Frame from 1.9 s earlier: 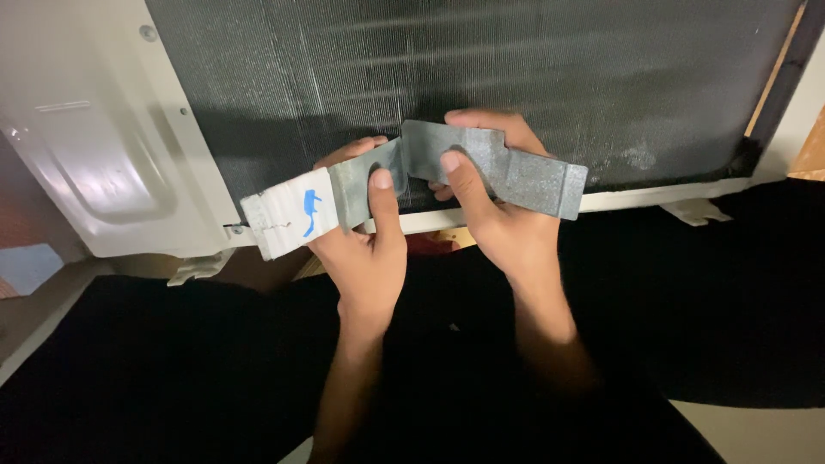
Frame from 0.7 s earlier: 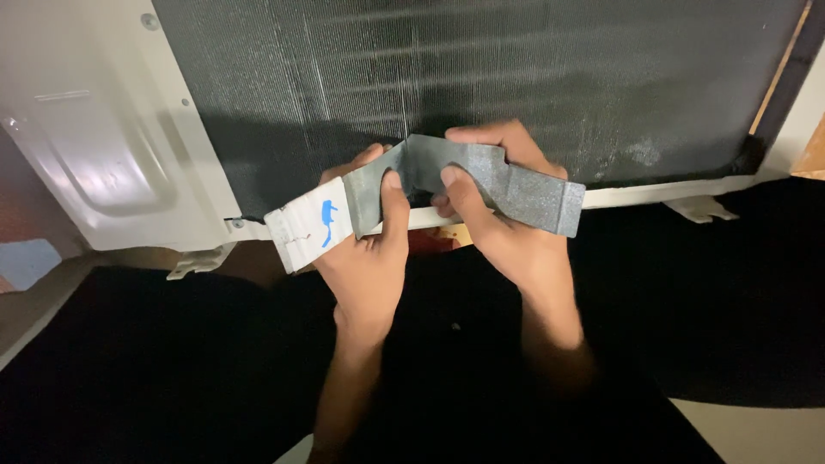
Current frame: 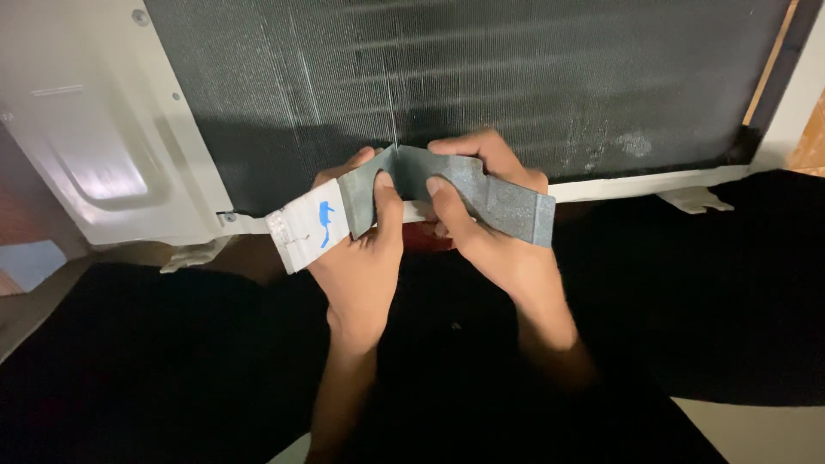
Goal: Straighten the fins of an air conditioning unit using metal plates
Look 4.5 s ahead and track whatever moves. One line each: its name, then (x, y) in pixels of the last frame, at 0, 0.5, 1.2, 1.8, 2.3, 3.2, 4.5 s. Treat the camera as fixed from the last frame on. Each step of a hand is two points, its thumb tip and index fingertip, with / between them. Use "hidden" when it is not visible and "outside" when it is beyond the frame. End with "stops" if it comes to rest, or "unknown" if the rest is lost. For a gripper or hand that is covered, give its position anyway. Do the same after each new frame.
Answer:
metal plate with white end and blue mark: (335, 213) (331, 210) (364, 189) (361, 209) (389, 184) (341, 205) (335, 190)
gray notched metal plate: (478, 193) (485, 182) (497, 175) (502, 174) (489, 176) (518, 201) (478, 192)
left hand: (381, 182)/(367, 163) (376, 186)/(361, 164) (386, 162)/(381, 134) (363, 136)/(381, 135) (410, 141)/(368, 93) (355, 152)/(378, 121) (341, 148)/(363, 123)
right hand: (439, 192)/(439, 156) (439, 183)/(443, 142) (455, 131)/(443, 122) (462, 108)/(432, 108) (451, 123)/(435, 109) (457, 116)/(431, 120) (427, 133)/(411, 126)

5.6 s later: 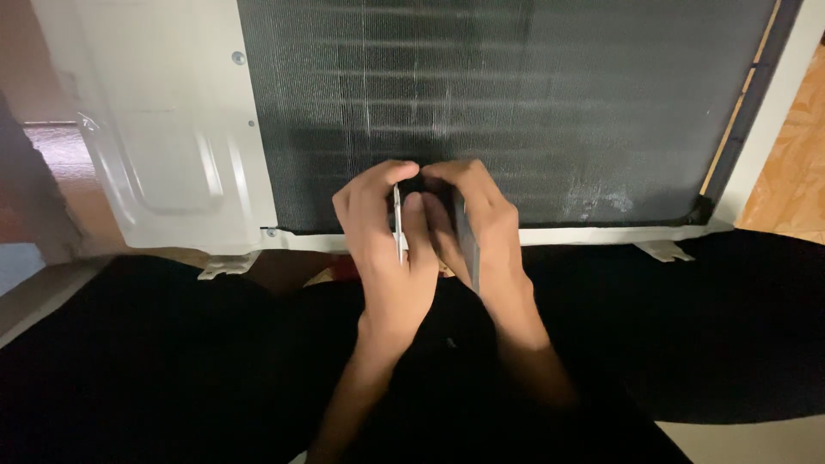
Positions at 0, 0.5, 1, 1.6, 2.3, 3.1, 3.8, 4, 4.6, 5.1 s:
metal plate with white end and blue mark: (397, 222) (367, 237) (382, 220) (382, 215) (369, 210) (356, 210) (383, 210) (354, 216) (351, 205) (330, 209)
gray notched metal plate: (465, 240) (467, 251) (451, 230) (489, 222) (438, 219) (459, 230) (447, 221) (451, 224) (433, 220) (441, 226)
left hand: (413, 190)/(420, 170) (385, 205)/(401, 176) (404, 210)/(390, 166) (414, 227)/(392, 167) (391, 217)/(374, 159) (379, 213)/(362, 153) (388, 210)/(393, 166) (371, 193)/(381, 166) (366, 190)/(369, 158) (352, 193)/(350, 161)
right hand: (427, 192)/(423, 172) (426, 245)/(419, 178) (415, 235)/(419, 137) (442, 215)/(432, 158) (410, 193)/(409, 165) (416, 192)/(411, 168) (398, 204)/(411, 167) (400, 210)/(415, 165) (390, 201)/(400, 167) (388, 204)/(397, 172)

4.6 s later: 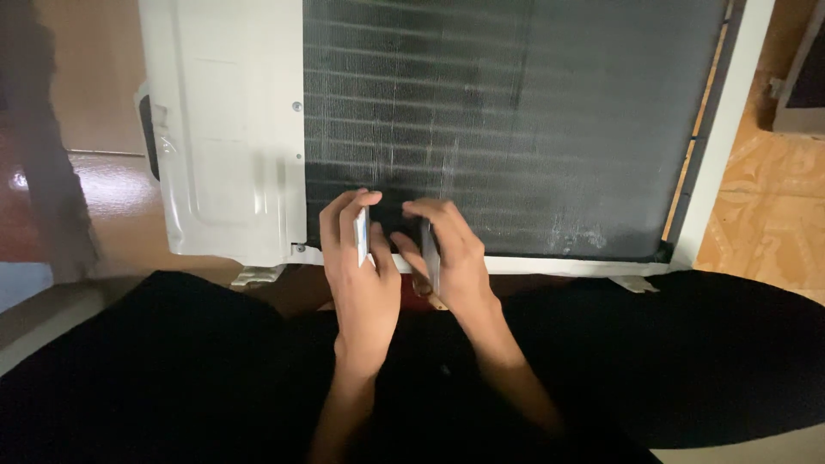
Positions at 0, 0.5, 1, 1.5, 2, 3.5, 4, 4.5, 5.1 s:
metal plate with white end and blue mark: (363, 236) (346, 238) (363, 239) (346, 238) (346, 239) (337, 226) (337, 224) (350, 226) (364, 232)
gray notched metal plate: (431, 254) (438, 258) (427, 252) (427, 255) (419, 254) (407, 238) (393, 237) (432, 233) (441, 248)
left hand: (376, 225)/(382, 198) (364, 226)/(367, 199) (369, 229)/(378, 201) (358, 223)/(362, 197) (359, 222)/(361, 198) (355, 215)/(356, 187) (352, 213)/(352, 188) (367, 216)/(368, 191) (379, 217)/(385, 194)
right hand: (394, 237)/(405, 208) (394, 238)/(403, 211) (392, 236)/(399, 209) (384, 241)/(395, 212) (382, 236)/(387, 211) (375, 224)/(385, 207) (365, 227)/(370, 206) (397, 215)/(394, 201) (396, 221)/(400, 208)

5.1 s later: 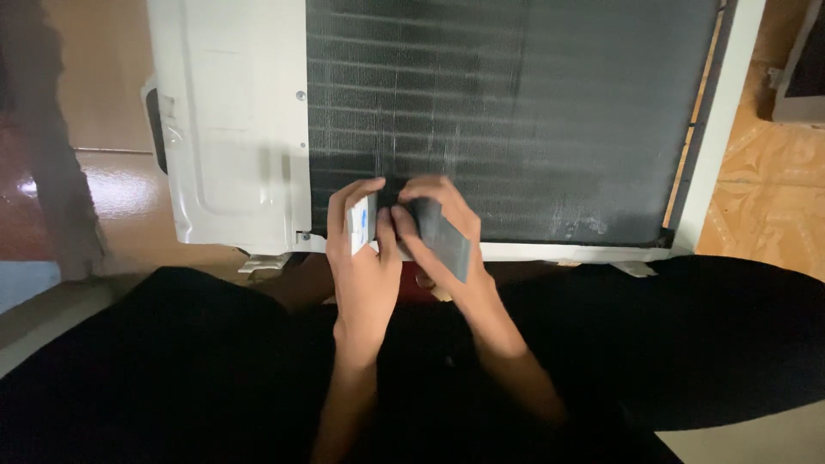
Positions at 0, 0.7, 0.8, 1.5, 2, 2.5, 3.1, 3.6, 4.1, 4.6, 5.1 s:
metal plate with white end and blue mark: (363, 222) (373, 219) (372, 220) (379, 220) (399, 222) (404, 229) (410, 233) (410, 226) (406, 226) (419, 229) (427, 236)
gray notched metal plate: (441, 237) (425, 225) (422, 224) (447, 229) (443, 227) (475, 231) (474, 238) (481, 234) (471, 234) (483, 233) (500, 234)
left hand: (379, 207)/(385, 184) (381, 215)/(392, 185) (381, 216)/(391, 183) (393, 208)/(399, 181) (402, 215)/(413, 180) (416, 210)/(419, 189) (420, 213)/(430, 195) (422, 211)/(429, 193) (419, 208)/(424, 186) (434, 208)/(439, 192) (446, 214)/(452, 197)
right hand: (396, 211)/(400, 198) (400, 204)/(400, 191) (398, 212)/(398, 192) (410, 208)/(414, 201) (421, 208)/(423, 199) (439, 203)/(446, 209) (453, 202)/(447, 205) (462, 199)/(446, 205) (458, 202)/(439, 201) (467, 198)/(451, 197) (481, 196)/(462, 197)

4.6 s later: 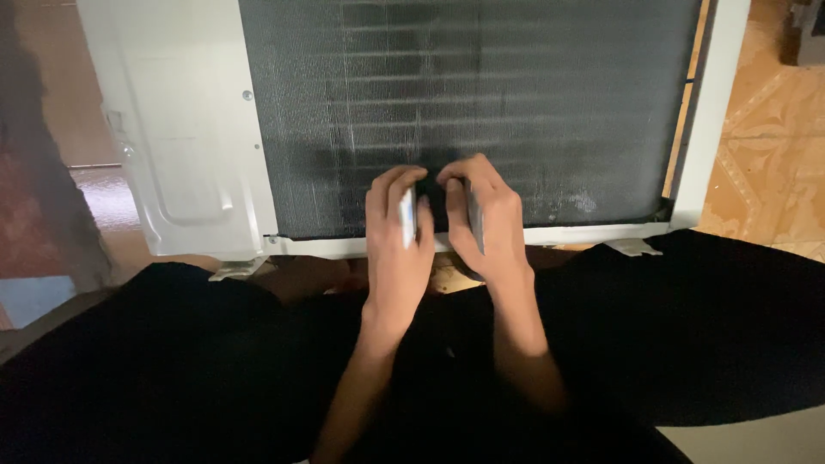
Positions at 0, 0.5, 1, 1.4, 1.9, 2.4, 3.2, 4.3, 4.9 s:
metal plate with white end and blue mark: (409, 217) (417, 223) (404, 214) (415, 221) (429, 215) (432, 185) (449, 195) (457, 174) (449, 175)
gray notched metal plate: (474, 217) (493, 216) (484, 214) (494, 223) (496, 222) (493, 211) (541, 200) (515, 186) (518, 181)
left hand: (424, 193)/(427, 177) (437, 199)/(440, 181) (447, 208)/(431, 168) (448, 228)/(421, 165) (458, 229)/(440, 172) (440, 209)/(458, 191) (448, 200)/(454, 161) (464, 199)/(452, 141) (466, 198)/(450, 136)
right hand: (456, 181)/(438, 181) (471, 178)/(450, 180) (455, 191)/(458, 179) (470, 250)/(466, 208) (521, 276)/(470, 207) (464, 196)/(458, 183) (515, 172)/(486, 164) (492, 167)/(481, 169) (498, 152)/(480, 168)

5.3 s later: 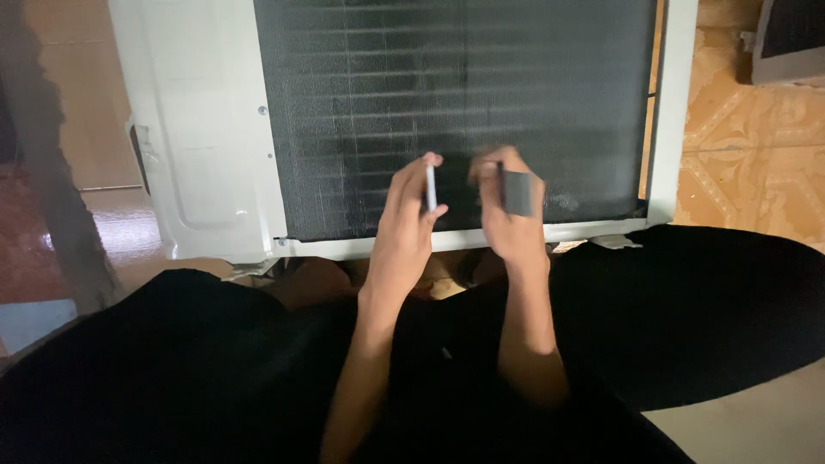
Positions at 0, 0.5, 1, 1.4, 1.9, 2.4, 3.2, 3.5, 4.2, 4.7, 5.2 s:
metal plate with white end and blue mark: (431, 187) (410, 178) (392, 174) (363, 176) (381, 185) (394, 183) (377, 181) (362, 191) (349, 183) (354, 178) (335, 181)
gray notched metal plate: (514, 191) (515, 187) (531, 198) (528, 177) (535, 171) (509, 172) (516, 171) (529, 177) (516, 182) (493, 184) (494, 188)
left hand: (447, 205)/(435, 153) (437, 194)/(412, 139) (416, 182)/(406, 131) (384, 170)/(371, 133) (394, 167)/(400, 140) (397, 170)/(400, 142) (392, 169)/(393, 141) (386, 170)/(385, 142) (374, 166)/(369, 143) (371, 165)/(369, 140) (357, 163)/(352, 135)
right hand: (490, 159)/(472, 177) (498, 156)/(467, 166) (501, 155)/(473, 161) (495, 143)/(479, 137) (505, 145)/(488, 145) (494, 136)/(482, 143) (493, 135)/(478, 141) (496, 141)/(484, 143) (481, 143)/(468, 144) (467, 147)/(454, 146) (460, 151)/(446, 151)

